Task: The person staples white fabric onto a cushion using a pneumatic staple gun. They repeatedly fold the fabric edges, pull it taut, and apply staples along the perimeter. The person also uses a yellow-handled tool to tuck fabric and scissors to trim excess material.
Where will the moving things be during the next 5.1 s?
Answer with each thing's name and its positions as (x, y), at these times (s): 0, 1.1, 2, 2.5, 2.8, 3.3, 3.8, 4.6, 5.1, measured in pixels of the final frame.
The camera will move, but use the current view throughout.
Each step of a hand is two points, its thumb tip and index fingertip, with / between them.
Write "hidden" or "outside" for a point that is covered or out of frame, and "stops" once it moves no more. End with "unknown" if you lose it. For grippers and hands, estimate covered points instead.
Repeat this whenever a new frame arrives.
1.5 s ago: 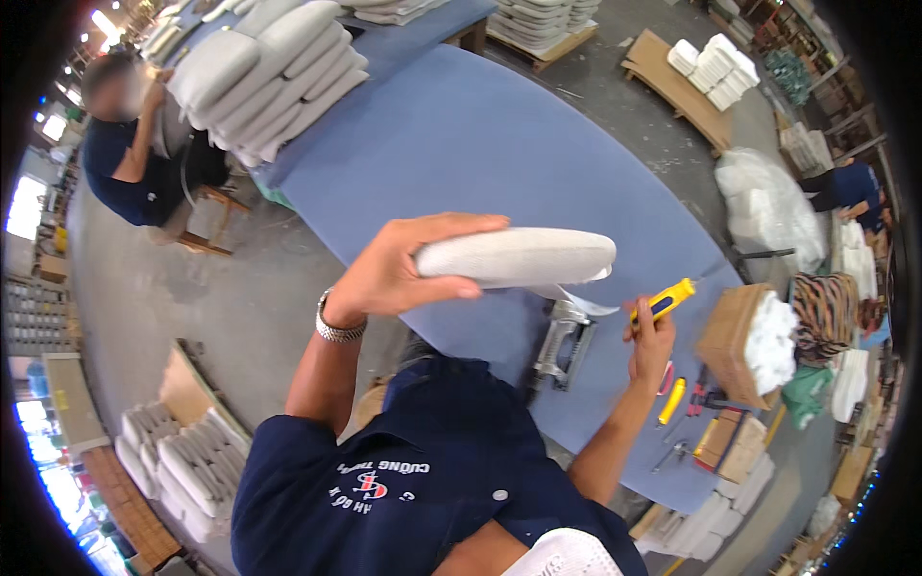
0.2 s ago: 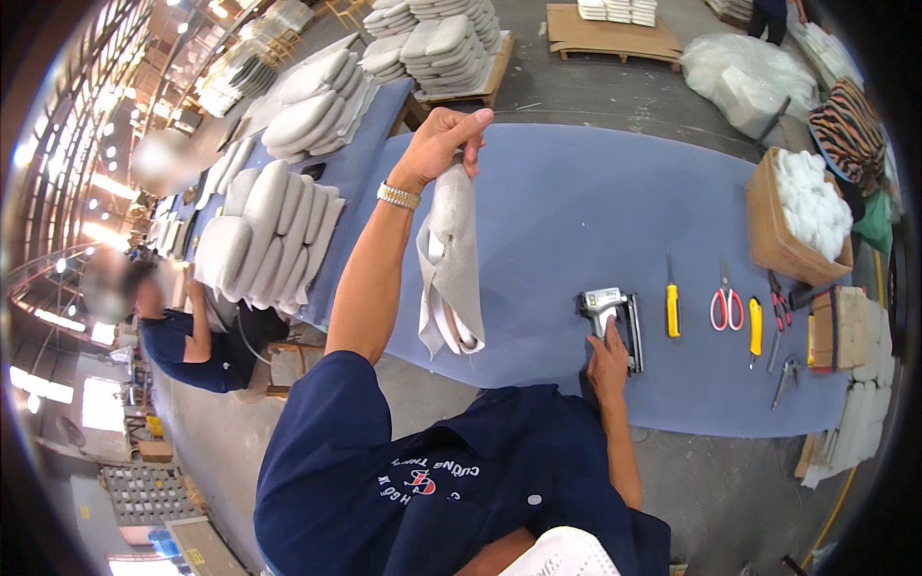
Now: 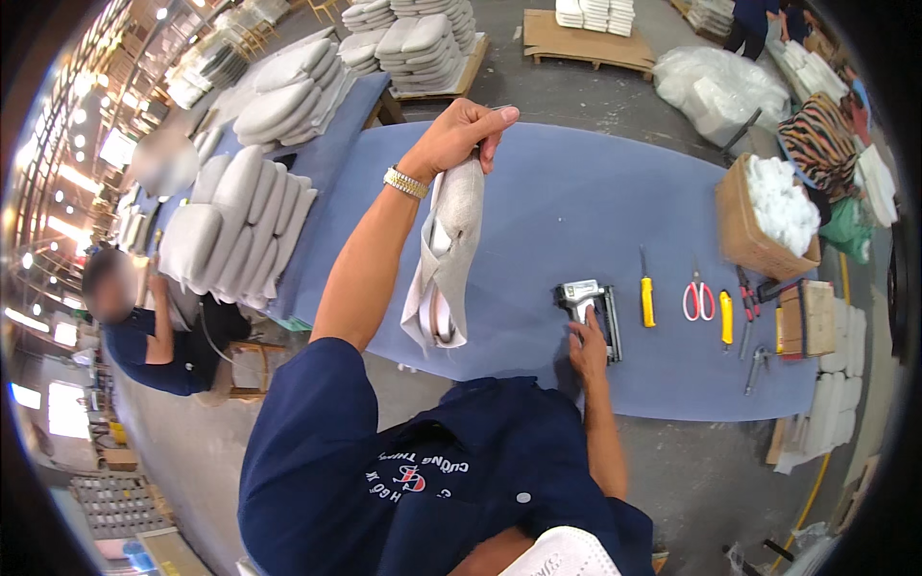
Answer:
white fabric-covered cushion: (449, 252) (379, 259) (495, 261) (498, 368) (499, 369) (525, 343) (526, 343) (523, 351) (522, 355)
left hand: (512, 110)/(480, 153) (395, 110)/(417, 146) (409, 305)/(437, 300) (418, 411)/(434, 414) (418, 417)/(412, 406) (538, 346)/(524, 303) (538, 321)/(538, 300) (549, 320)/(548, 312) (546, 317)/(550, 313)
right hand: (569, 335)/(572, 323) (382, 258)/(407, 282) (646, 204)/(619, 173) (582, 300)/(560, 297) (562, 314)/(552, 333) (564, 307)/(569, 304) (565, 320)/(573, 319) (566, 331)/(574, 328) (570, 335)/(577, 331)

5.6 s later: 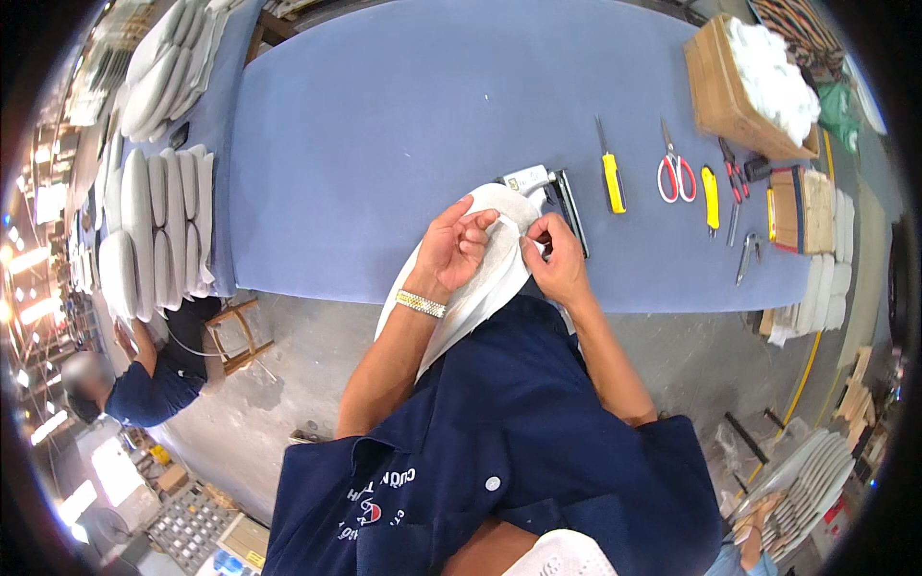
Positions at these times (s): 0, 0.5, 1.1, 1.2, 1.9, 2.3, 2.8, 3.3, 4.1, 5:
white fabric-covered cushion: (468, 281) (467, 279) (459, 290) (457, 288) (456, 286) (453, 285) (456, 288) (462, 276) (464, 275) (444, 268)
left hand: (464, 195)/(495, 210) (477, 194)/(491, 208) (479, 197)/(499, 214) (481, 196)/(499, 216) (479, 198)/(499, 211) (498, 210)/(486, 223) (514, 235)/(505, 243) (506, 240)/(503, 198) (500, 250)/(499, 196) (461, 227)/(478, 187)
right hand: (523, 242)/(533, 235) (519, 240)/(530, 233) (516, 236)/(530, 230) (515, 235)/(530, 230) (514, 234)/(529, 228) (512, 233)/(528, 228) (513, 237)/(527, 231) (515, 237)/(526, 231) (517, 239)/(526, 235) (471, 205)/(491, 222)

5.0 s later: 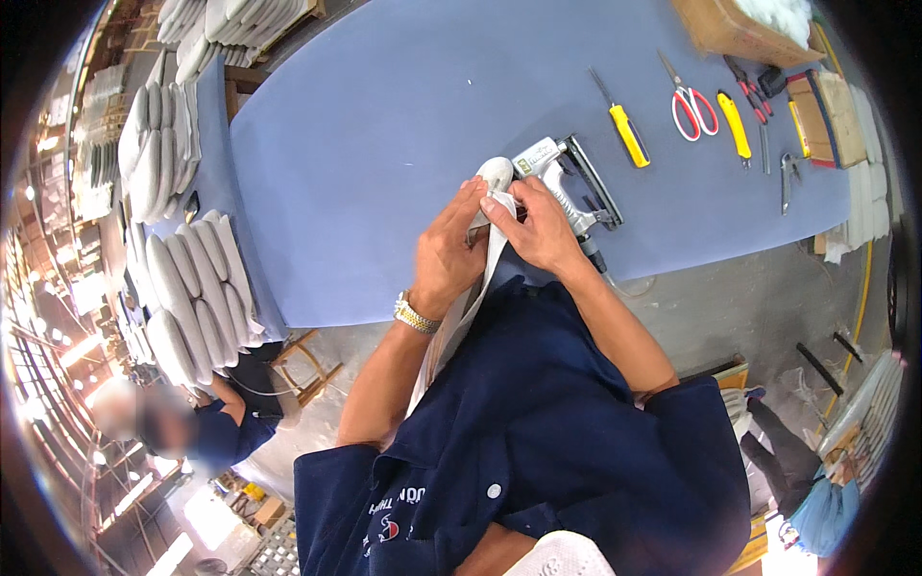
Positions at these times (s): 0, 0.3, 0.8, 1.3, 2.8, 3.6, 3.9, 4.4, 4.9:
white fabric-covered cushion: (473, 274) (463, 265) (462, 259) (486, 271) (485, 261) (477, 245) (477, 237) (479, 250) (489, 274)
silver pneumatic staple gun: (568, 187) (568, 187) (568, 187) (568, 187) (553, 235) (560, 232) (566, 233) (566, 226) (608, 206)
left hand: (481, 227)/(484, 182) (465, 223)/(469, 184) (469, 216)/(463, 173) (504, 226)/(493, 176) (496, 228)/(496, 186) (507, 229)/(504, 189) (512, 238)/(509, 197) (512, 226)/(505, 188) (539, 239)/(512, 190)
right hand: (482, 204)/(510, 213) (482, 200)/(488, 212) (485, 195)/(485, 210) (508, 209)/(511, 223) (538, 257)/(545, 196) (550, 260)/(543, 198) (558, 251)/(548, 200) (564, 256)/(551, 196) (592, 235)/(595, 187)

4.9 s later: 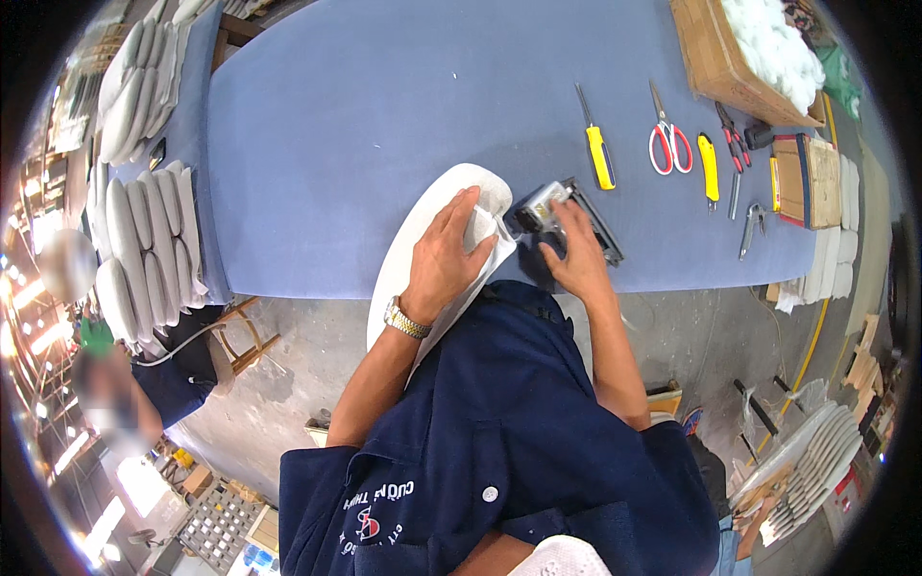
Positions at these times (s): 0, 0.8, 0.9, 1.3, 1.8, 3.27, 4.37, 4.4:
white fabric-covered cushion: (436, 266) (443, 263) (426, 236) (392, 198) (371, 194) (262, 219) (271, 244) (262, 255)
silver pneumatic staple gun: (566, 220) (554, 240) stops
left hand: (491, 241)/(474, 188) (362, 339)/(382, 325) (344, 315)/(354, 297) (332, 253)/(346, 242) (350, 276)/(369, 258) (208, 236)/(158, 199) (226, 258)/(149, 236) (231, 262)/(151, 239)
right hand: (544, 245)/(557, 200) (542, 158)/(535, 144) (542, 115)/(529, 106) (467, 185)/(457, 167) (368, 261)/(351, 243) (299, 295)/(276, 273) (618, 163)/(628, 148) (635, 156)/(647, 143)

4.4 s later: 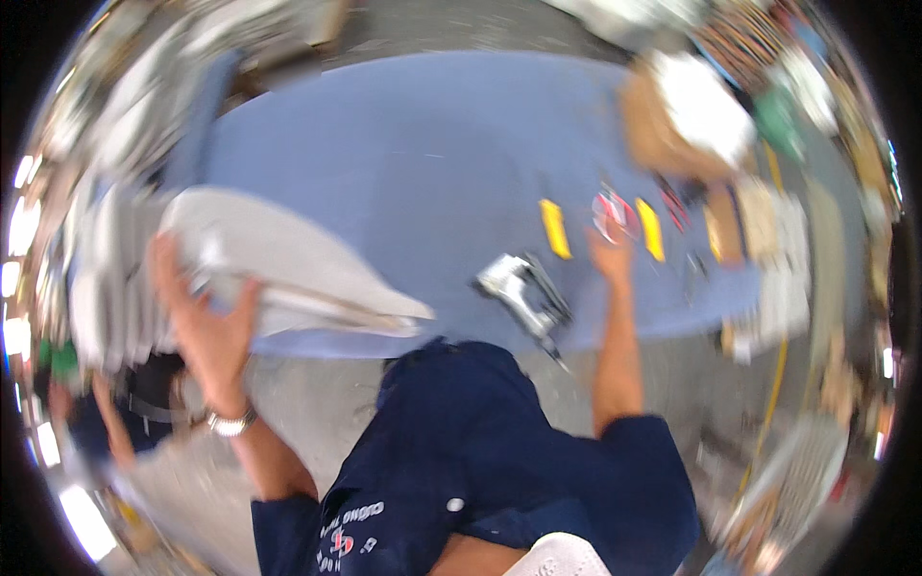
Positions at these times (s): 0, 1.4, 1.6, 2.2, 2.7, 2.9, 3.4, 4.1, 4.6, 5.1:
white fabric-covered cushion: (281, 271) (258, 289) (259, 287) (275, 281) (270, 275) (272, 275) (284, 280) (285, 278) (273, 285) (274, 286)
red and white scissors: (612, 210) (287, 327) (258, 284) (319, 242) (339, 323) (345, 317) (344, 306) (359, 309) (341, 318) (337, 313)
left hand: (249, 271)/(182, 224) (250, 309)/(220, 289) (259, 309)/(231, 284) (244, 303)/(227, 293) (258, 277)/(243, 282) (258, 281)/(248, 286) (274, 289)/(266, 291) (275, 295)/(264, 296) (256, 310)/(246, 305) (271, 307)/(261, 306)
right hand: (591, 231)/(602, 219) (289, 360)/(283, 283) (264, 283)/(264, 220) (309, 253)/(305, 218) (349, 378)/(341, 322) (352, 357)/(353, 321) (346, 349)/(347, 301) (348, 341)/(359, 308) (332, 353)/(346, 321) (331, 351)/(340, 314)

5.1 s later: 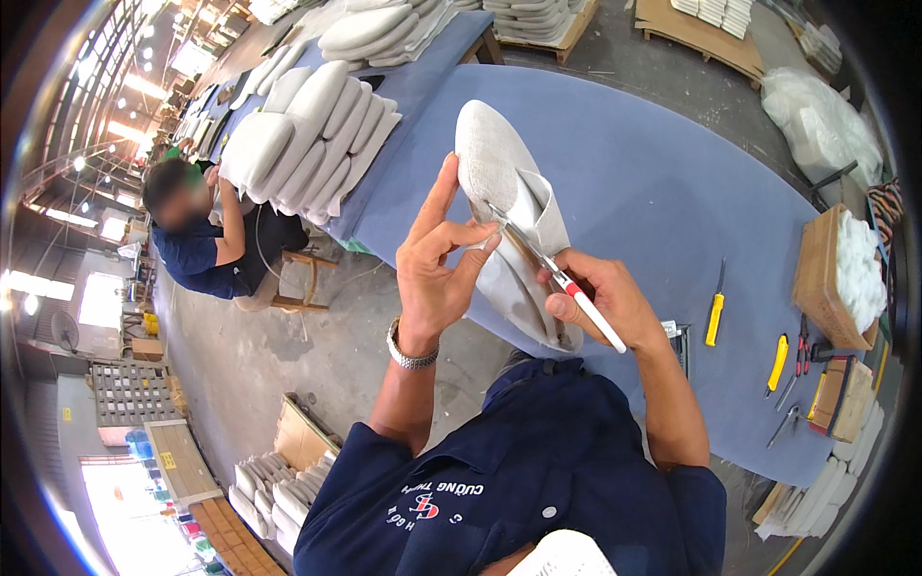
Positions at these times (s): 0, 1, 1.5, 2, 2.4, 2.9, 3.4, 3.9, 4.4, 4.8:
white fabric-covered cushion: (516, 223) (524, 225) (542, 220) (579, 242) (600, 219) (562, 216) (514, 199) (527, 197) (455, 267) (467, 269)
red and white scissors: (560, 278) (562, 281) (594, 287) (690, 324) (724, 351) (723, 361) (723, 361) hidden hidden hidden
left hand: (497, 239)/(495, 232) (499, 241)/(496, 237) (521, 240)/(525, 229) (624, 206)/(636, 191) (605, 192)/(617, 174) (570, 183)/(562, 175) (352, 218)/(358, 218) (432, 329)/(431, 331) (418, 284)/(400, 229) (449, 304)/(438, 266)
right hand: (539, 306)/(545, 283) (539, 301)/(543, 287) (561, 296)/(572, 282) (671, 326)/(688, 303) (721, 336)/(742, 321) (536, 250)/(598, 198) (527, 237)/(548, 194) (535, 231)/(568, 199) (497, 286)/(508, 249) (503, 269)/(494, 237)

